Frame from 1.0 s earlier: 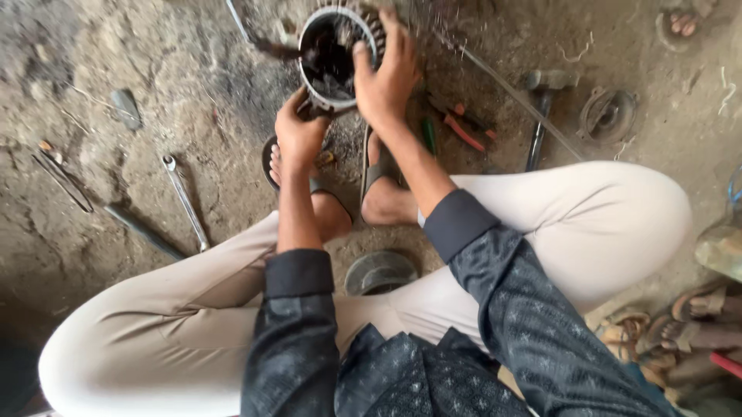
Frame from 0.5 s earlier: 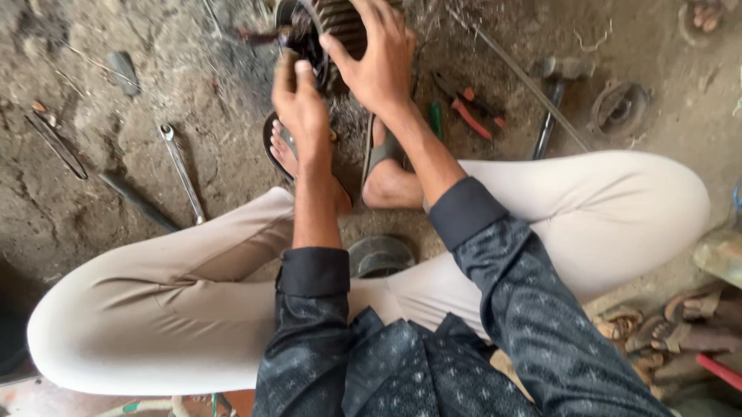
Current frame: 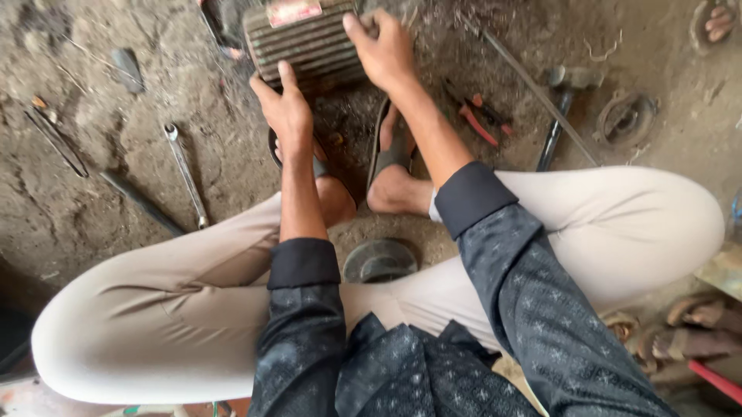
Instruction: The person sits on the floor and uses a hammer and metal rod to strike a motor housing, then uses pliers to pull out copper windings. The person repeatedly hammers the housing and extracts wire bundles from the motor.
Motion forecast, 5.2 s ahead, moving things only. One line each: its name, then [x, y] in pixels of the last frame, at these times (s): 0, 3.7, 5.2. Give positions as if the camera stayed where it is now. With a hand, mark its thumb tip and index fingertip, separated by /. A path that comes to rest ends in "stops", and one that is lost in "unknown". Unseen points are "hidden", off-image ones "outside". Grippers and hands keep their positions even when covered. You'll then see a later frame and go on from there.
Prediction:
ribbed motor housing: [306, 46] [422, 33] [428, 28]
long metal rod: [538, 93] [526, 26] [524, 8]
left hand: [280, 51]/[264, 57] [351, 9]/[341, 14] [359, 18]/[357, 14]
right hand: outside/[342, 12] [511, 36]/[523, 28] [510, 13]/[505, 11]

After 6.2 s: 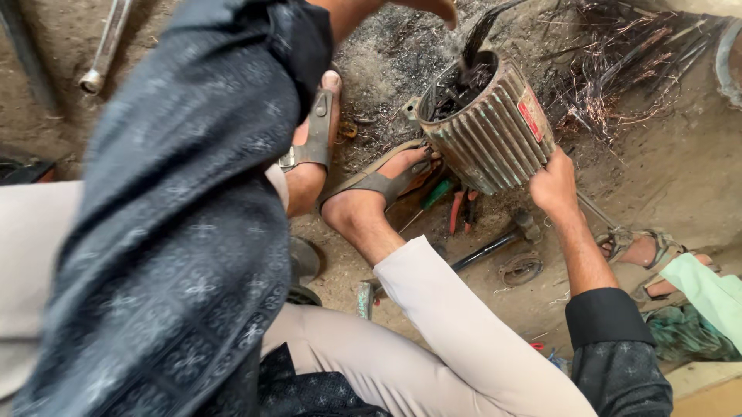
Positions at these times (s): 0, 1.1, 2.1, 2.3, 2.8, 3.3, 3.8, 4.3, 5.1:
long metal rod: [583, 200] [571, 196] [572, 197] [571, 197] [572, 197] [568, 199] [570, 203] [567, 203] [536, 198]
burnt copper wire bundle: hidden [471, 56] [416, 92] [412, 101] [443, 66] [431, 88] [441, 64] [428, 71] hidden
right hand: [541, 164]/[534, 142] [519, 169]/[534, 149] [520, 170]/[531, 147] [521, 169]/[533, 145] [521, 169]/[525, 144] [521, 163]/[522, 142] [528, 166]/[525, 148] [525, 170]/[525, 144] [518, 181]/[530, 184]

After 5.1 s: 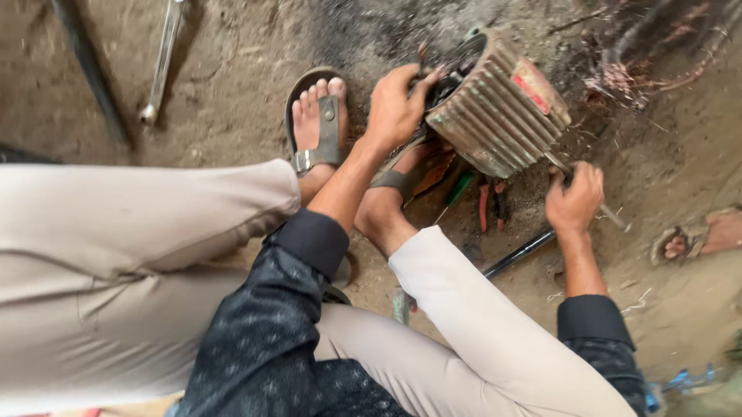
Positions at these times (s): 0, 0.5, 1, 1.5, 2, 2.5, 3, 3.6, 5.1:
long metal rod: [580, 184] [592, 181] [595, 179] [606, 192] [571, 194] [581, 206] [563, 197] [570, 187] [572, 178]
left hand: [432, 77]/[426, 75] [452, 43]/[437, 65] [479, 35]/[444, 54] [488, 38]/[453, 41] [446, 63]/[452, 54] [444, 64]/[463, 54] [452, 61]/[458, 36] [458, 68]/[463, 65] [443, 74]/[461, 61]
right hand: [555, 168]/[570, 171] [569, 155]/[579, 170] [568, 155]/[572, 163] [567, 158]/[580, 164] [546, 163]/[554, 166] [543, 164]/[562, 175] [540, 167]/[550, 173] [551, 166]/[556, 165] [556, 163]/[559, 161]

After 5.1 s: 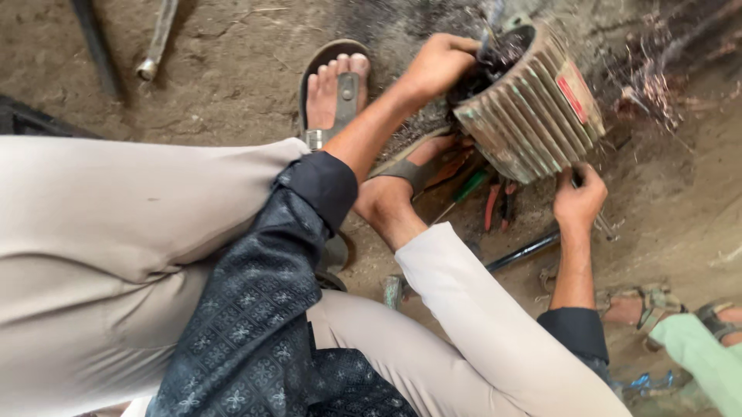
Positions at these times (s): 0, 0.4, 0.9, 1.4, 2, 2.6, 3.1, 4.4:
ribbed motor housing: [529, 104] [536, 106] [536, 107] [530, 106] [531, 106] [534, 105] [537, 104] [516, 123]
long metal rod: [581, 185] [588, 191] [580, 196] [578, 195] [571, 202] [577, 199] [579, 204] [574, 218]
left hand: [471, 61]/[491, 49] [469, 75]/[486, 49] [470, 75]/[485, 58] [487, 59]/[487, 53] [474, 70]/[489, 56] [486, 61]/[497, 14] [486, 57]/[512, 19] [481, 64]/[477, 51]
right hand: [568, 169]/[571, 166] [574, 175]/[577, 171] [567, 176]/[571, 171] [565, 172]/[568, 170] [559, 176]/[563, 171] [563, 174]/[568, 172] [563, 175]/[570, 175] [549, 177]/[557, 179]

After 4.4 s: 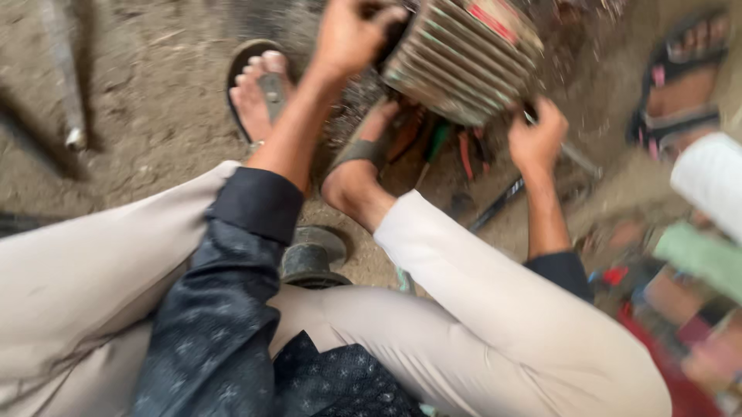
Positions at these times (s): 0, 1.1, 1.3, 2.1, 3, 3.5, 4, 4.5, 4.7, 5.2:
ribbed motor housing: [464, 58] [452, 47] stops
long metal rod: [553, 136] [528, 131] [527, 131] [556, 131] [571, 114] [555, 127] [537, 133] [558, 126] [540, 130] [581, 116]
black-handled hammer: [499, 204] [499, 204] [499, 204] [539, 205] [639, 219] [614, 205] [576, 231] [616, 264] [602, 226] [689, 280]
left hand: [402, 10]/outside [548, 142]/[551, 125] [547, 138]/[541, 136] [570, 145]/[567, 143] [586, 125]/[580, 129] [569, 137]/[563, 140] [556, 147]/[546, 137] [566, 137]/[563, 129] [558, 130]/[551, 127] [600, 120]/[595, 111]
right hand: [516, 102]/[524, 102] [488, 90]/[514, 88] [475, 117]/[503, 103] [546, 191]/[538, 200] [608, 212]/[611, 224] [579, 223]/[589, 228] [555, 235]/[560, 242] [628, 244]/[633, 254] [575, 239]/[586, 241] [726, 248]/[720, 267]

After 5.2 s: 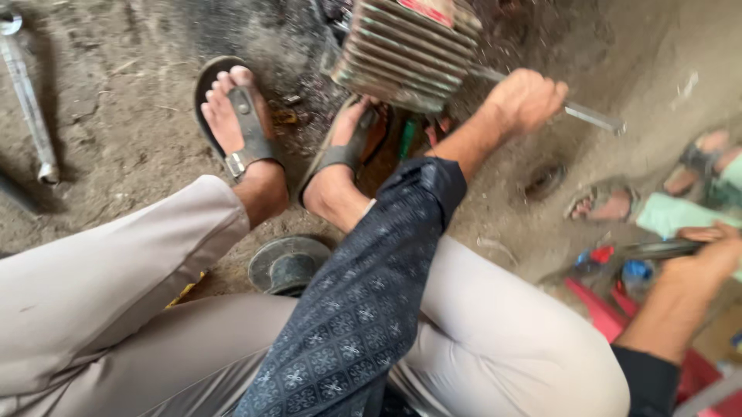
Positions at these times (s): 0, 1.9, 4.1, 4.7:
long metal rod: [543, 101] hidden [526, 64] [520, 54]
black-handled hammer: [670, 248] [549, 195] [641, 208] [703, 243]
left hand: [561, 103]/[555, 95] [549, 63]/[544, 58] [530, 72]/[520, 63] [522, 64]/[524, 43]
right hand: [700, 213]/[696, 232] [531, 215]/[534, 212] [683, 175]/[690, 184] outside

